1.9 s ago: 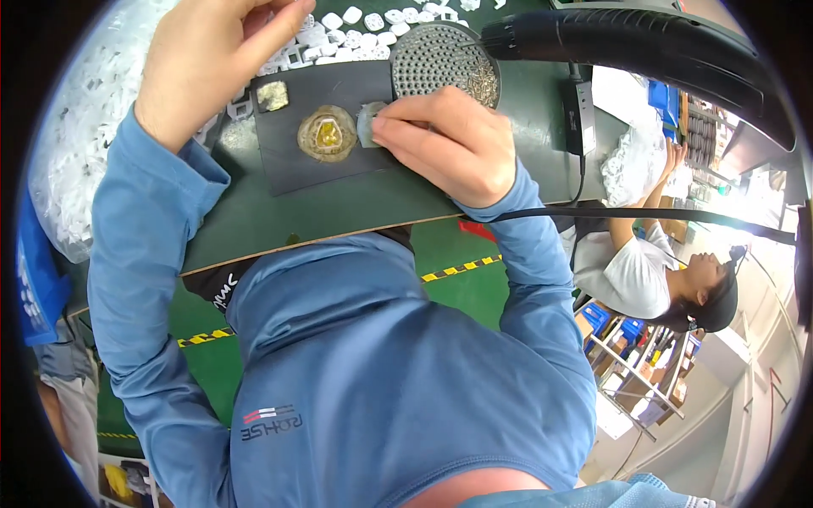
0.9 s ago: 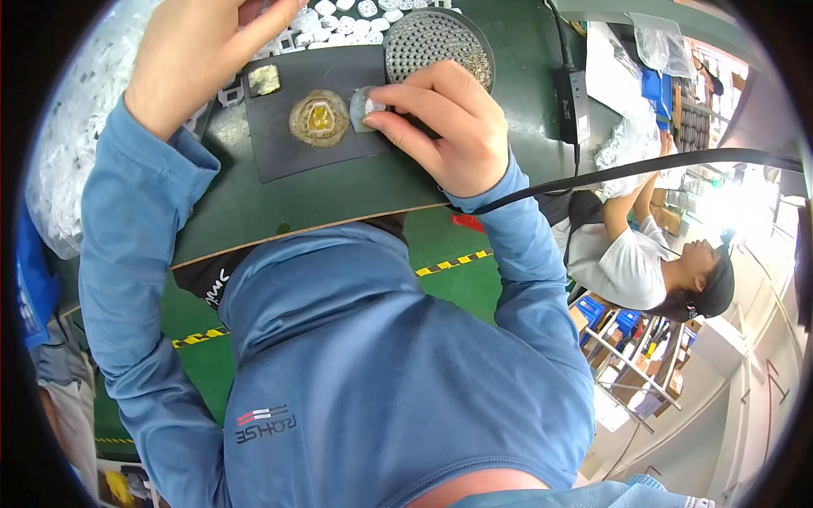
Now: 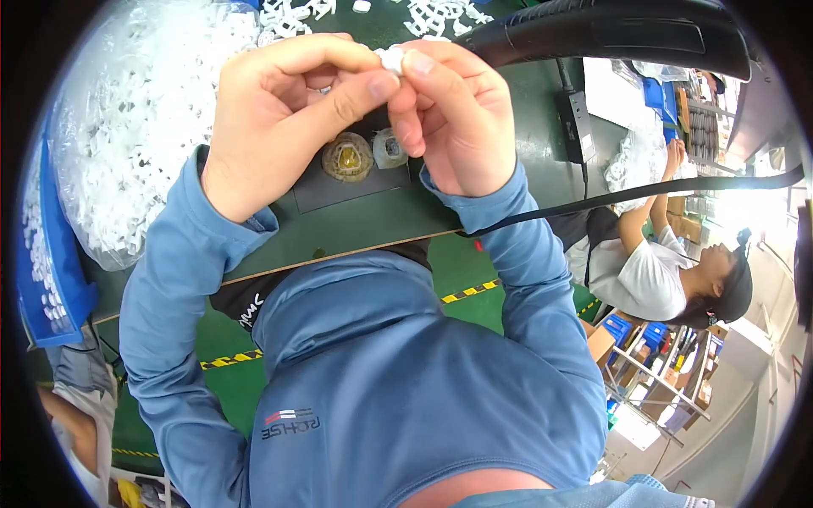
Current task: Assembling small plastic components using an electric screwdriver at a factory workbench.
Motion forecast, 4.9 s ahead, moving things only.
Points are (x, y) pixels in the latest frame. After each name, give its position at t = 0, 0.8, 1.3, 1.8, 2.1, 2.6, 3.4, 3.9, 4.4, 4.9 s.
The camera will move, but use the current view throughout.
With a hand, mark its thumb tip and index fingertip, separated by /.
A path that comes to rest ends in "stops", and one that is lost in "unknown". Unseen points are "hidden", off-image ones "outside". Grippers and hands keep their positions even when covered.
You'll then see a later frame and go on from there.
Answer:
small white square plastic cap: (393, 60) (385, 85) (388, 86) (393, 127) (418, 145) (387, 147) (379, 148) stops
small white square plastic cover: hidden hidden hidden hidden hidden hidden (366, 7) (357, 14) (348, 21) (348, 21)
left hand: (379, 81)/(386, 72) (362, 53)/(364, 126) (364, 62)/(382, 111) (381, 112)/(384, 112) (359, 106)/(369, 100) (362, 122)/(369, 113) (339, 18)/outside (351, 13)/(348, 6) (291, 43)/(298, 30) (306, 32)/(301, 28)
right hand: (416, 57)/(387, 51) (341, 143)/(380, 46) (351, 118)/(379, 55) (392, 124)/(399, 97) (406, 170)/(412, 127) (384, 179)/(382, 137) (384, 158)/(387, 146) stops

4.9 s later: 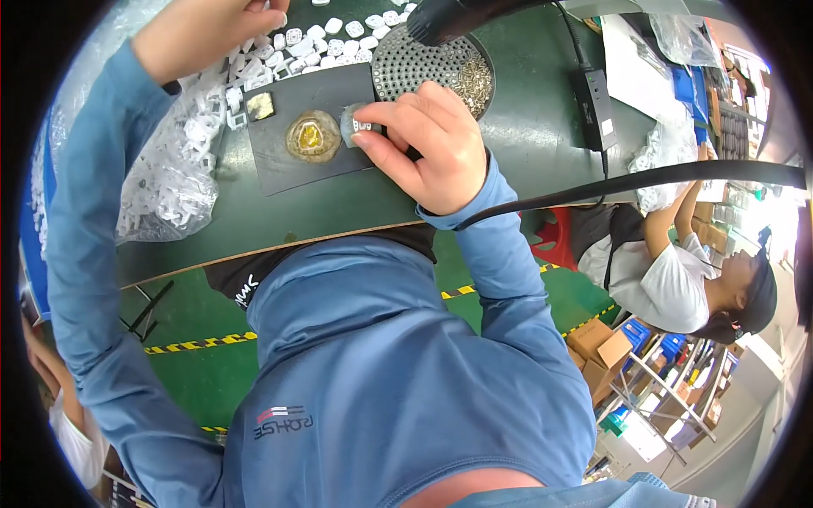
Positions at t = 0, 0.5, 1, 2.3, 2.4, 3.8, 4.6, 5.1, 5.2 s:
black electric screwdriver: (464, 13) (464, 13) (464, 13) hidden hidden hidden (561, 36) (599, 67) (604, 88)
white plastic bracket: hidden hidden hidden (357, 45) (359, 49) (364, 121) (375, 120) stops
left hand: (282, 14)/(280, 11) (348, 74)/(363, 76) outside/(237, 6) (321, 31)/(348, 62) (325, 40)/(349, 69) (352, 139)/(361, 95) (363, 133)/(365, 96) (357, 135)/(361, 99) (356, 136)/(361, 99)
right hand: (368, 136)/(365, 118) (363, 91)/(358, 51) (321, 76)/(316, 28) (350, 70)/(344, 9) (353, 75)/(355, 14) unknown

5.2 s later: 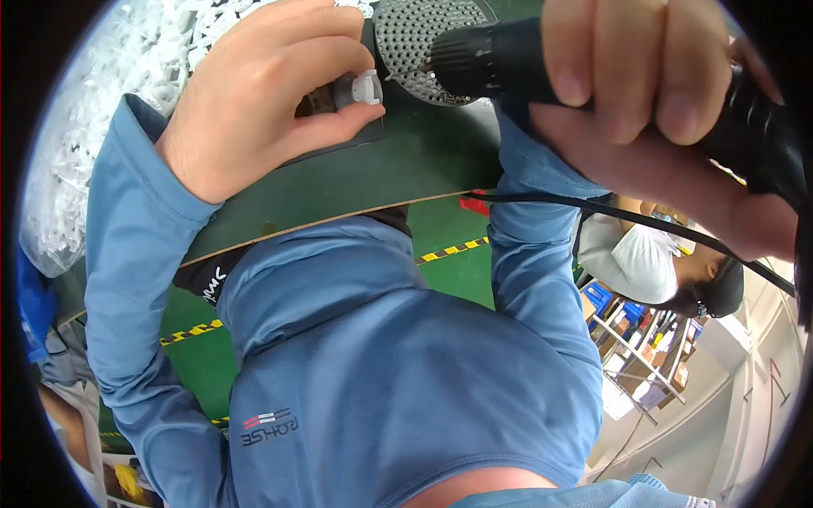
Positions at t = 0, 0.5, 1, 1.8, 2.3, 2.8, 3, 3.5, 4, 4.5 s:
black electric screwdriver: (629, 83) (622, 79) (622, 84) (618, 90) (636, 5) outside outside (641, 90) (647, 85) (652, 80)
small white square plastic cap: (361, 89) (362, 86) (354, 90) (335, 95) (359, 89) (356, 89) (352, 88) (338, 95) (338, 97) hidden
left hand: (346, 103)/(362, 59) (347, 104)/(362, 56) (385, 101)/(396, 60) (398, 98)/(386, 69) (349, 104)/(360, 61) (352, 101)/(363, 58) (354, 101)/(364, 57) (399, 101)/(384, 69) (396, 98)/(384, 67) (387, 90)/(378, 60)

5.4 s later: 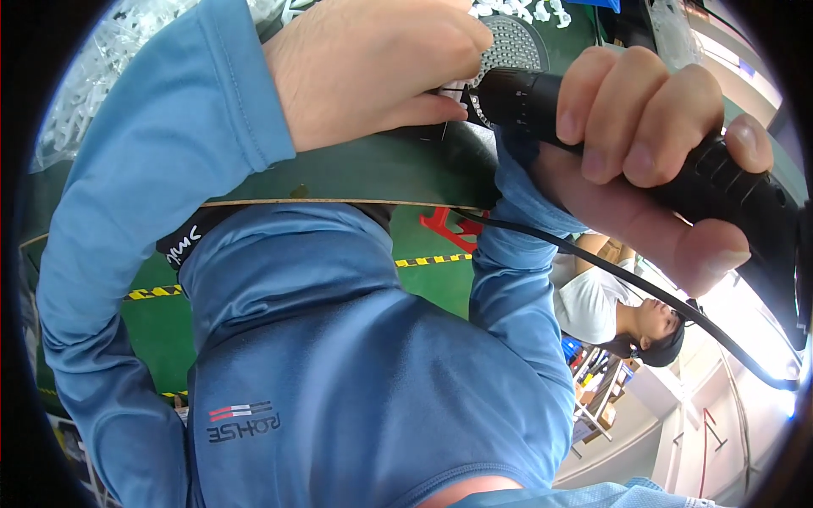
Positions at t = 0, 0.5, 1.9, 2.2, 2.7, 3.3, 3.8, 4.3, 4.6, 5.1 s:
black electric screwdriver: (654, 142) (649, 155) (688, 141) (681, 126) (685, 97) (685, 97) (685, 97) (685, 97) hidden hidden
white plastic bracket: hidden hidden hidden hidden outside outside outside outside (449, 19) (508, 75)
left hand: (470, 109)/(470, 80) (467, 105)/(470, 78) outside outside outside outside unknown
right hand: (721, 318)/(769, 200) (694, 342)/(755, 218) (729, 193)/(705, 83) (717, 170)/(686, 53) (461, 14)/outside outside (428, 104)/(449, 90) (431, 108)/(441, 95) (420, 108)/(432, 91) (469, 81)/(499, 55)

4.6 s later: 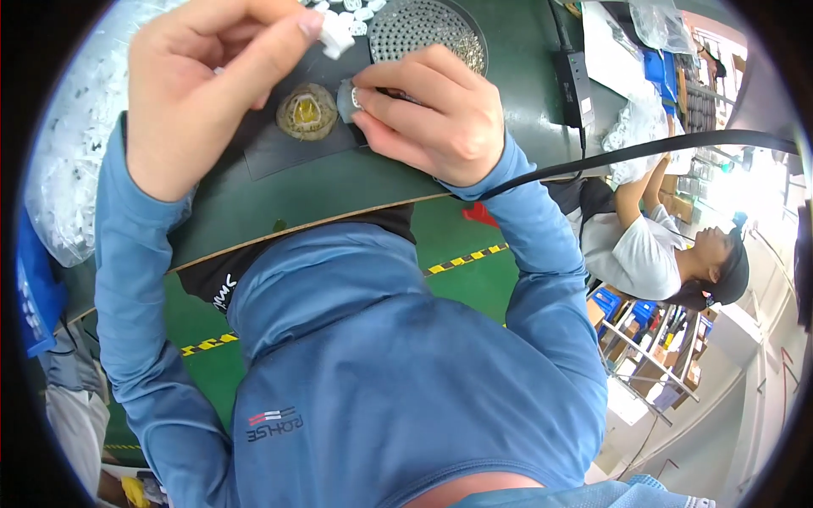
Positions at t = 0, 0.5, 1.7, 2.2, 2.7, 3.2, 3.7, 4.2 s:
black electric screwdriver: hidden hidden hidden hidden (469, 11) (528, 17) (606, 39) (528, 54)
white plastic bracket: (334, 33) (395, 55) (372, 94) (361, 95) (361, 95) (361, 95) (361, 95) (371, 93)
left hand: (278, 35)/(287, 32) (334, 67)/(347, 56) (301, 8)/(311, 27) (315, 72)/(335, 41) (352, 121)/(369, 62) (353, 120)/(366, 70) (340, 118)/(356, 69) (351, 110)/(367, 68)
right hand: (370, 116)/(366, 98) (374, 77)/(384, 41) (370, 121)/(364, 79) unknown

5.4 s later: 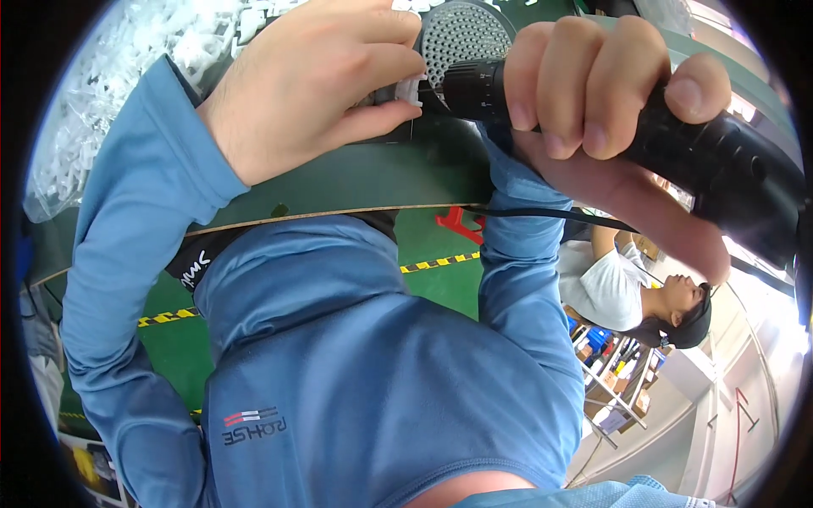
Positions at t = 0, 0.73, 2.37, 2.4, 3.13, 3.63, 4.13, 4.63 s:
black electric screwdriver: (629, 121) (650, 40) (649, 107) (649, 106) (640, 101) (679, 129) (705, 106) (691, 84)
left hand: (434, 103)/(443, 74) (384, 104)/(409, 64) (440, 103)/(444, 71) (440, 103)/(443, 71) (440, 96)/(441, 62) (387, 92)/(411, 59) unknown
right hand: (672, 288)/(711, 105) (730, 89)/outside unknown

